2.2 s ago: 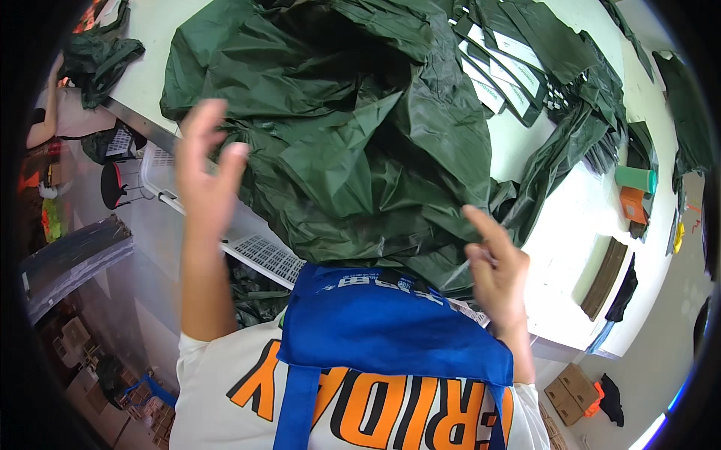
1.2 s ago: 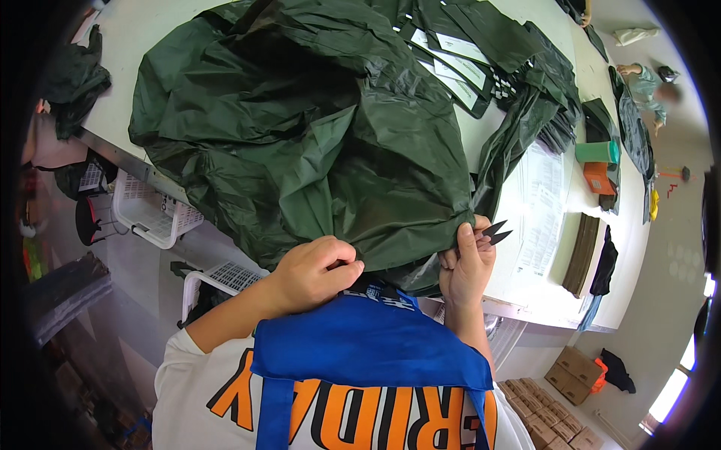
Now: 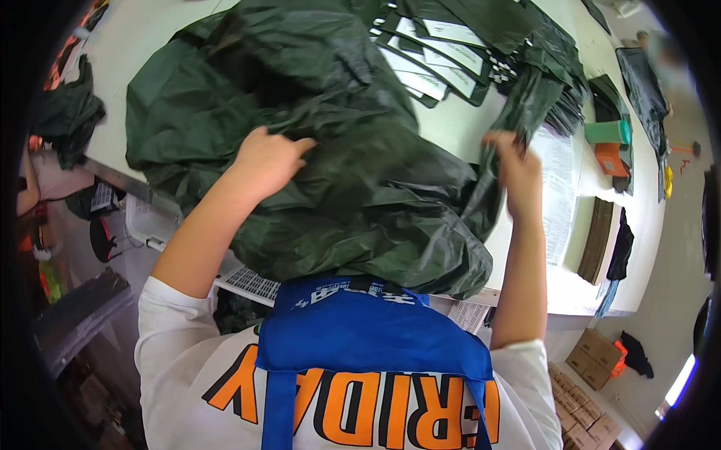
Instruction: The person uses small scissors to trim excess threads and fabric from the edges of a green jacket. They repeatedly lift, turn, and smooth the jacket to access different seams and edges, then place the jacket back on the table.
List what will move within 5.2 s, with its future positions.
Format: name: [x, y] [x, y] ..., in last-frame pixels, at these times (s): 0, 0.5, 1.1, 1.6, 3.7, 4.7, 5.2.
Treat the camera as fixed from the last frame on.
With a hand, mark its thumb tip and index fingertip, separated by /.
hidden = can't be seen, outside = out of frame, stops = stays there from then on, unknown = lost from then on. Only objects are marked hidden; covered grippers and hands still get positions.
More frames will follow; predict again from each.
dark green rain jacket: [321, 152] [312, 140] [289, 144] [282, 161] [313, 150] [249, 154] [251, 164]
small thread scissors: [517, 146] [484, 162] [550, 213] [515, 283] [399, 95] [258, 185] [287, 149]
left hand: [299, 165]/[306, 147] [363, 81]/[367, 71] [392, 243]/[441, 185] [384, 258]/[403, 247] [232, 109]/[243, 110] [290, 215]/[288, 182] [284, 192]/[292, 183]
right hand: [500, 142]/[492, 139] [464, 154]/[453, 132] [511, 213]/[515, 208] [480, 283]/[480, 275] [416, 104]/[406, 84] [269, 194]/[248, 179] [282, 175]/[272, 163]

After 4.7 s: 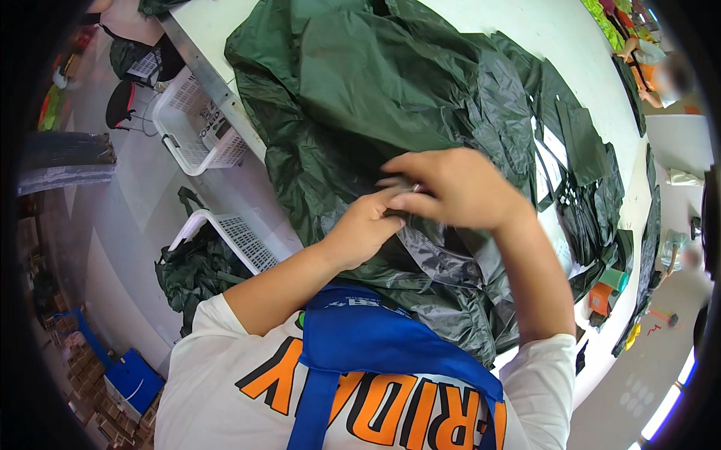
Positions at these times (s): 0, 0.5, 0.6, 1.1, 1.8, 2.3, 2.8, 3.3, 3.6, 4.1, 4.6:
dark green rain jacket: [389, 146] [381, 154] [379, 154] [421, 170] [408, 165] [433, 163] [425, 182] [425, 178] [426, 178] [427, 181] [446, 186]
small thread scissors: [410, 188] [450, 176] [441, 184] [514, 192] [579, 203] [437, 206] [414, 246] [391, 269] [396, 269] [399, 269] [492, 217]
left hand: [403, 223]/[419, 197] [417, 205]/[422, 200] [416, 208]/[412, 199] [327, 141]/[317, 116] [280, 134]/[267, 131] [394, 239]/[392, 190] [368, 159]/[359, 129] [370, 162]/[357, 156] [364, 173]/[365, 160] [375, 155]/[367, 151] [446, 203]/[442, 198]
right hand: [417, 202]/[402, 176] [431, 193]/[428, 176] [424, 197]/[418, 176] [646, 217]/[650, 213] [564, 201]/[564, 194] [420, 224]/[418, 220] [397, 255]/[399, 245] [396, 274]/[390, 263] [400, 275]/[394, 264] [402, 272]/[398, 262] [463, 220]/[469, 222]

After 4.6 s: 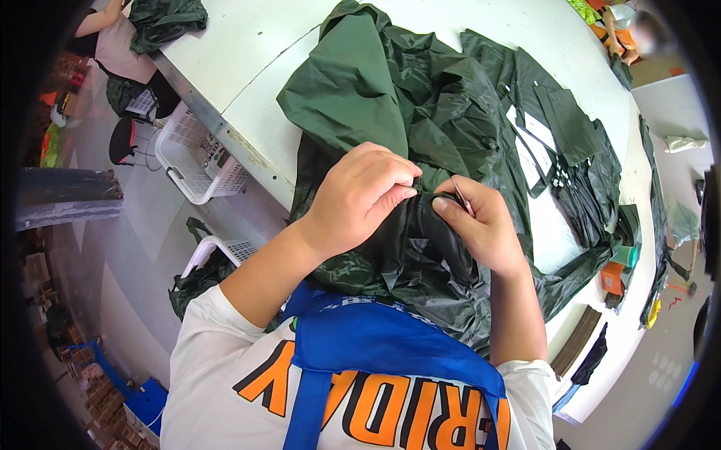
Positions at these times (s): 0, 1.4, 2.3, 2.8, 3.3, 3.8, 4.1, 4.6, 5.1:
dark green rain jacket: [411, 174] [462, 201] [491, 234] [446, 200] [454, 199] [469, 214] [468, 221] [441, 209] [486, 239]
small thread scissors: [463, 199] [550, 323] hidden hidden [448, 161] [492, 262] [507, 336] hidden hidden
left hand: [412, 189]/[405, 184] [323, 5]/[350, 14] outside [385, 50]/[401, 44] [364, 73]/[395, 68] outside outside [505, 250]/[531, 237] [512, 319]/[525, 316]
right hand: [434, 205]/[442, 207] [547, 316]/[544, 316] [520, 383]/[522, 376] [491, 224]/[493, 211] [419, 162]/[418, 167] [484, 263]/[487, 271] [502, 330]/[501, 340] [497, 324]/[515, 329] [504, 347]/[520, 340]

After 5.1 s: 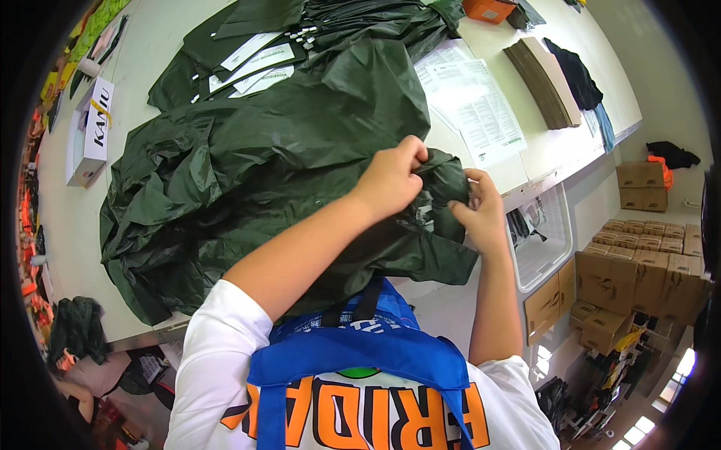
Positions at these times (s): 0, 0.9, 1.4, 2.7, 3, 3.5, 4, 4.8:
dark green rain jacket: [287, 180] [295, 193] [294, 197] [301, 187] [287, 189] [285, 188] [277, 200] [286, 202]
small thread scissors: hidden [480, 167] [478, 160] hidden [431, 186] [437, 179] [448, 171] [327, 171]
left hand: [414, 179]/[422, 160] [426, 207]/[432, 199] [401, 235]/[402, 224] [337, 196]/[337, 175] [323, 199]/[322, 188] [343, 196]/[339, 191] [342, 194]/[330, 186] [238, 209]/[239, 202]
right hand: [455, 202]/[463, 174] [466, 189]/[461, 174] [464, 177]/[463, 167] [518, 159]/[520, 150] [428, 195]/[431, 183] [432, 193]/[438, 185] [443, 181]/[454, 177] [320, 180]/[327, 172]

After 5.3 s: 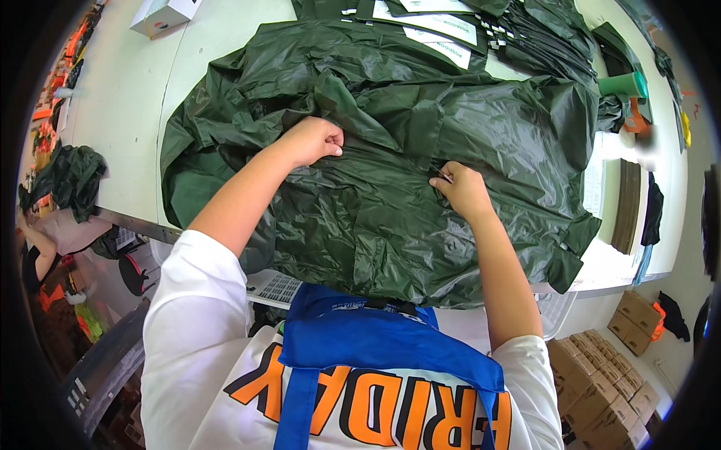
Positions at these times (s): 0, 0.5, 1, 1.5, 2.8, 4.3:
dark green rain jacket: [383, 169] [383, 168] [355, 168] [335, 178] [350, 167] [340, 182]
small thread scissors: [444, 175] [443, 180] [479, 182] [296, 259] [431, 256] [532, 183]
left hand: [338, 153]/[336, 146] [339, 154]/[334, 147] [259, 207]/[255, 200] [258, 207]/[265, 207] [242, 144]/[231, 113] [138, 176]/[140, 180]
right hand: [433, 182]/[445, 176] [433, 187]/[445, 183] [458, 184]/[466, 177] [311, 256]/[286, 246] [418, 265]/[418, 262] [521, 190]/[518, 177]

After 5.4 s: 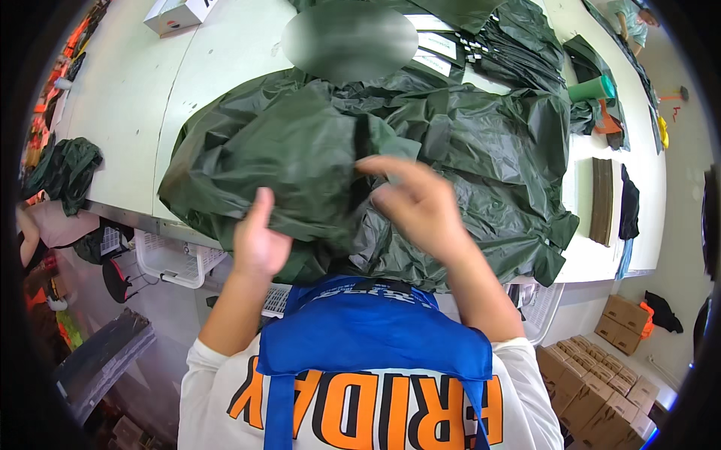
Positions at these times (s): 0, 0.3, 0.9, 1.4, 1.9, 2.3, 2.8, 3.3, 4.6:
dark green rain jacket: [377, 180] [368, 181] [385, 173] [420, 194] [407, 187] [408, 184] [433, 194] [428, 200] [419, 196]
small thread scissors: hidden hidden [453, 221] [489, 225] [503, 230] [515, 234] [532, 240] [533, 264] [530, 268]
left hand: [263, 190]/[285, 172] [211, 196]/[175, 190] [352, 194]/[361, 168] [277, 207]/[273, 202] [252, 223]/[268, 198] [484, 199]/[487, 109] [459, 256]/[507, 203] [494, 253]/[502, 221] [478, 265]/[482, 253]
right hand: [380, 195]/[367, 168] [415, 175]/[430, 150] [446, 225]/[443, 207] [488, 238]/[485, 225] [559, 123]/[553, 118] [453, 217]/[448, 199] [516, 256]/[508, 235] [497, 268]/[512, 259] [519, 280]/[530, 254]

